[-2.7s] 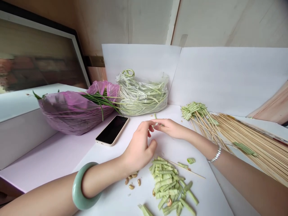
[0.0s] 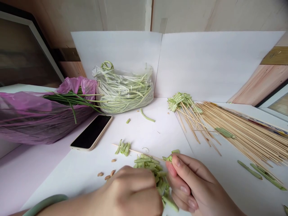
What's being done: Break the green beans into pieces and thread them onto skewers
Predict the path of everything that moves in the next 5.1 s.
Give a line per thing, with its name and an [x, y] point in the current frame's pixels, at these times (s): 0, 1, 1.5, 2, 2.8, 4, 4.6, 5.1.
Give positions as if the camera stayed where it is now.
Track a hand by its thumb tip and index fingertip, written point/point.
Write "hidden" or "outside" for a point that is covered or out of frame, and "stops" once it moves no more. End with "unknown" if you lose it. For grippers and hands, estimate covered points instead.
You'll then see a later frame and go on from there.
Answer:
curved green bean segment: [169, 158] [163, 177] [166, 181] [171, 186] [163, 159] hidden hidden hidden
curved green bean segment: [147, 117] [147, 117] [147, 117] [147, 117] [147, 117] [141, 114] [153, 157] [158, 165]
right hand: [173, 154]/[175, 181] [165, 177]/[164, 179] unknown

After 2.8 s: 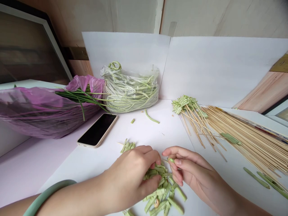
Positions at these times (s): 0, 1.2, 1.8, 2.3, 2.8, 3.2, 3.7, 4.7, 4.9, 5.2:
curved green bean segment: [152, 118] [147, 115] [160, 157] [165, 166] [175, 180] [165, 157] [170, 169] [165, 191] [169, 195] [161, 164]
left hand: [156, 178]/[161, 172] [141, 148]/[150, 146] [160, 161]/[155, 164] outside [185, 208]/[154, 214] [158, 157]/[160, 166] [172, 165]/[164, 176] [163, 198]/[159, 215] [176, 210]/outside [165, 167]/[166, 179]
right hand: [171, 156]/[164, 158] [145, 117]/[146, 113] [161, 158]/[170, 171] unknown

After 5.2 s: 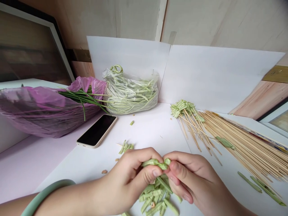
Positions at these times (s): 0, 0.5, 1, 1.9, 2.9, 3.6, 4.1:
curved green bean segment: [158, 164] [156, 158] [146, 143] [154, 157] [153, 151] [158, 160] [161, 160]
left hand: [162, 167]/[163, 178] [161, 161]/[162, 172] [153, 142]/[150, 154] [162, 156]/[160, 170] [162, 154]/[164, 155] [163, 158]/[161, 178] [158, 156]/[154, 177]
right hand: [166, 158]/[176, 183] [166, 150]/[173, 175] [180, 138]/[175, 143] [167, 168]/[175, 188] [172, 154]/[181, 168] [167, 157]/[164, 168] [160, 165]/[154, 168]

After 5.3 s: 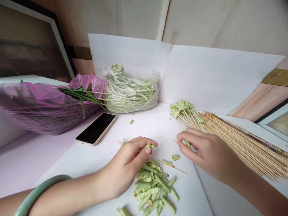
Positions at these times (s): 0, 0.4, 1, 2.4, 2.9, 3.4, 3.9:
curved green bean segment: [150, 146] [149, 168] hidden hidden hidden hidden hidden
left hand: [153, 146]/[158, 148] [151, 172]/[161, 174] [157, 167]/[159, 162] [154, 184]/[155, 173] [146, 166]/[150, 158] [144, 157]/[149, 154] [146, 164]/[148, 162]
right hand: [183, 141]/[182, 147] [184, 142]/[196, 153] [184, 141]/[178, 146] [139, 83]/[140, 80] [123, 67]/[125, 63] [131, 86]/[133, 85] [130, 92]/[132, 91]

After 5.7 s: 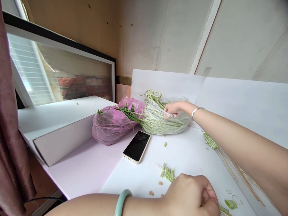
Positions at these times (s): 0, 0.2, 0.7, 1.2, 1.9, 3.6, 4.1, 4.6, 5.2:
bunch of long green beans: [161, 106] [161, 106] [162, 108] [162, 109] hidden [184, 46] outside [233, 27] [187, 119]
left hand: [209, 210]/[215, 208] [210, 211]/[219, 212] [210, 212]/[217, 211] [212, 215]/[218, 214] [211, 215]/[217, 214] unknown
right hand: [162, 115]/[162, 114] [163, 121]/[163, 120] [162, 116]/[162, 115] [163, 124]/[163, 124] unknown

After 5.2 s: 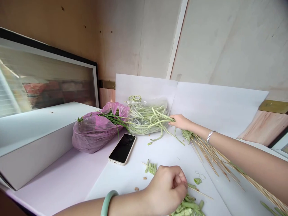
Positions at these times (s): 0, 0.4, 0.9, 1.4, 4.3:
bunch of long green beans: [166, 118] [161, 119] [158, 121] stops
single long green bean: hidden hidden [161, 146] [156, 148] [205, 165]
left hand: [181, 187]/[185, 189] [183, 187]/[186, 190] [184, 188]/[186, 191] [184, 191]/[187, 193] [199, 172]/[200, 200]
right hand: [168, 123]/[168, 121] [167, 126]/[165, 122] [167, 138]/[166, 135] [159, 152]/[156, 147] [211, 206]/[204, 197]

